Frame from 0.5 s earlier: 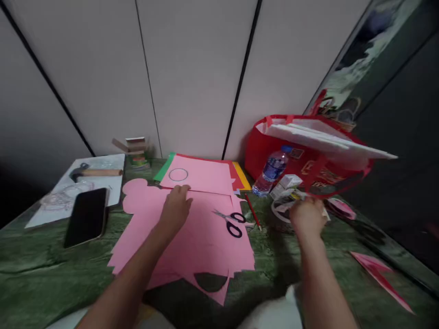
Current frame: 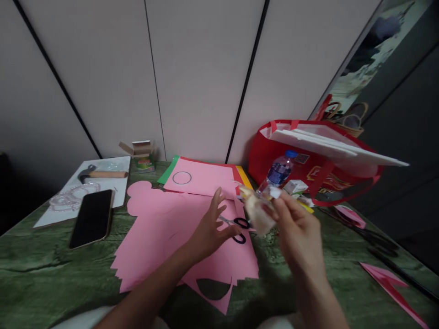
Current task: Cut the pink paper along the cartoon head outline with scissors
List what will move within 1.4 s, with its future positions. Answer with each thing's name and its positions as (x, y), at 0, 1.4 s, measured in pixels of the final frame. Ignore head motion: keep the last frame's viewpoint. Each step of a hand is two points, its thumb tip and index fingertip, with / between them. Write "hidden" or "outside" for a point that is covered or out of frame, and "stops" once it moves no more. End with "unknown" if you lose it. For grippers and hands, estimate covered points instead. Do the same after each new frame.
bread in clear plastic wrapper: (261, 212) (202, 215)
left hand: (242, 227)/(220, 187) (173, 180)/(178, 191)
right hand: (270, 199)/(262, 192) (248, 219)/(251, 235)

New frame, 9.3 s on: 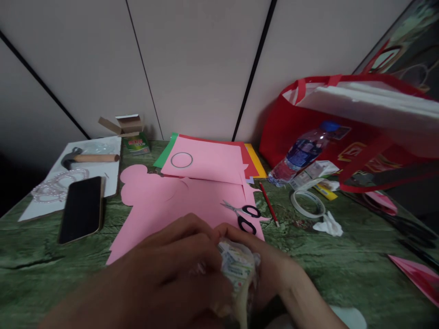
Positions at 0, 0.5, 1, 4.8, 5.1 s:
bread in clear plastic wrapper: (238, 279) (236, 285) (224, 235) (318, 205) (318, 205)
left hand: (223, 299)/(236, 316) (228, 292)/(233, 305) (192, 200)/(205, 203) (183, 215)/(179, 196) (184, 225)/(178, 199)

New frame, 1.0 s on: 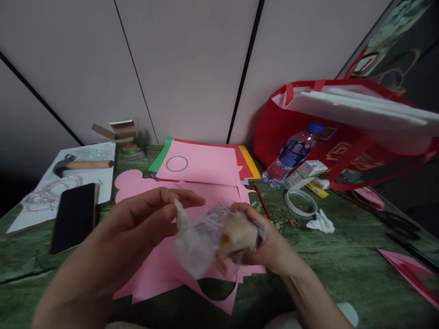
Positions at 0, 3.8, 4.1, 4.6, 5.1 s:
bread in clear plastic wrapper: (219, 238) (311, 204) stops
black-handled scissors: (239, 219) (239, 219) (235, 219) (229, 214) (228, 215)
left hand: (185, 205)/(197, 207) (180, 220)/(176, 200) (180, 229)/(175, 204) (178, 228)/(175, 210) (176, 225)/(172, 211)
right hand: (229, 266)/(227, 213) (390, 230)/(358, 215) (242, 216)/(233, 208) (241, 220)/(226, 208) (239, 201)/(231, 200)

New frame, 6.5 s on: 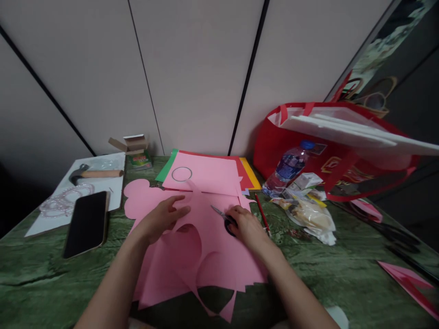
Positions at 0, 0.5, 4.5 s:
black-handled scissors: (226, 219) (230, 212) (234, 226)
pink paper sheet with cut-out holes: (209, 239) hidden (198, 214)
right hand: (233, 225)/(224, 215) (235, 219)/(225, 206) (219, 222)/(226, 228)

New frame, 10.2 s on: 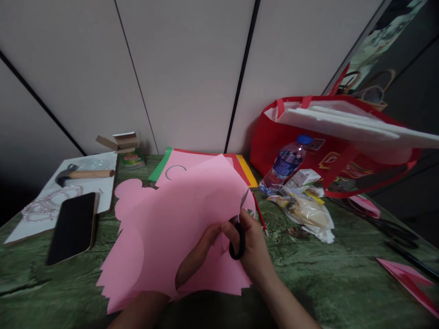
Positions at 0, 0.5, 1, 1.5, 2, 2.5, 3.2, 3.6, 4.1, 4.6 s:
black-handled scissors: (238, 227) (239, 226) (239, 225) (239, 225) (239, 224) (239, 224) (239, 224) (236, 226) (230, 230) (238, 229)
pink paper sheet with cut-out holes: (195, 219) (196, 219) (196, 219) (196, 219) (196, 219) (196, 214) (196, 211) (198, 208) (195, 208) (193, 211)
left hand: (213, 229)/(220, 247) (217, 226)/(225, 249) (215, 226)/(218, 248) (215, 227)/(220, 248) (214, 229)/(219, 245) (214, 227)/(216, 242) (210, 220)/(202, 249) (202, 214)/(202, 234) (193, 204)/(200, 218) (210, 216)/(204, 246)
right hand: (221, 221)/(233, 229) (221, 222)/(237, 230) (222, 220)/(231, 229) (222, 219)/(230, 229) (224, 217)/(230, 232) (222, 218)/(227, 233) (223, 220)/(225, 234) (220, 224)/(223, 235) (213, 228)/(222, 233) (221, 223)/(222, 226)

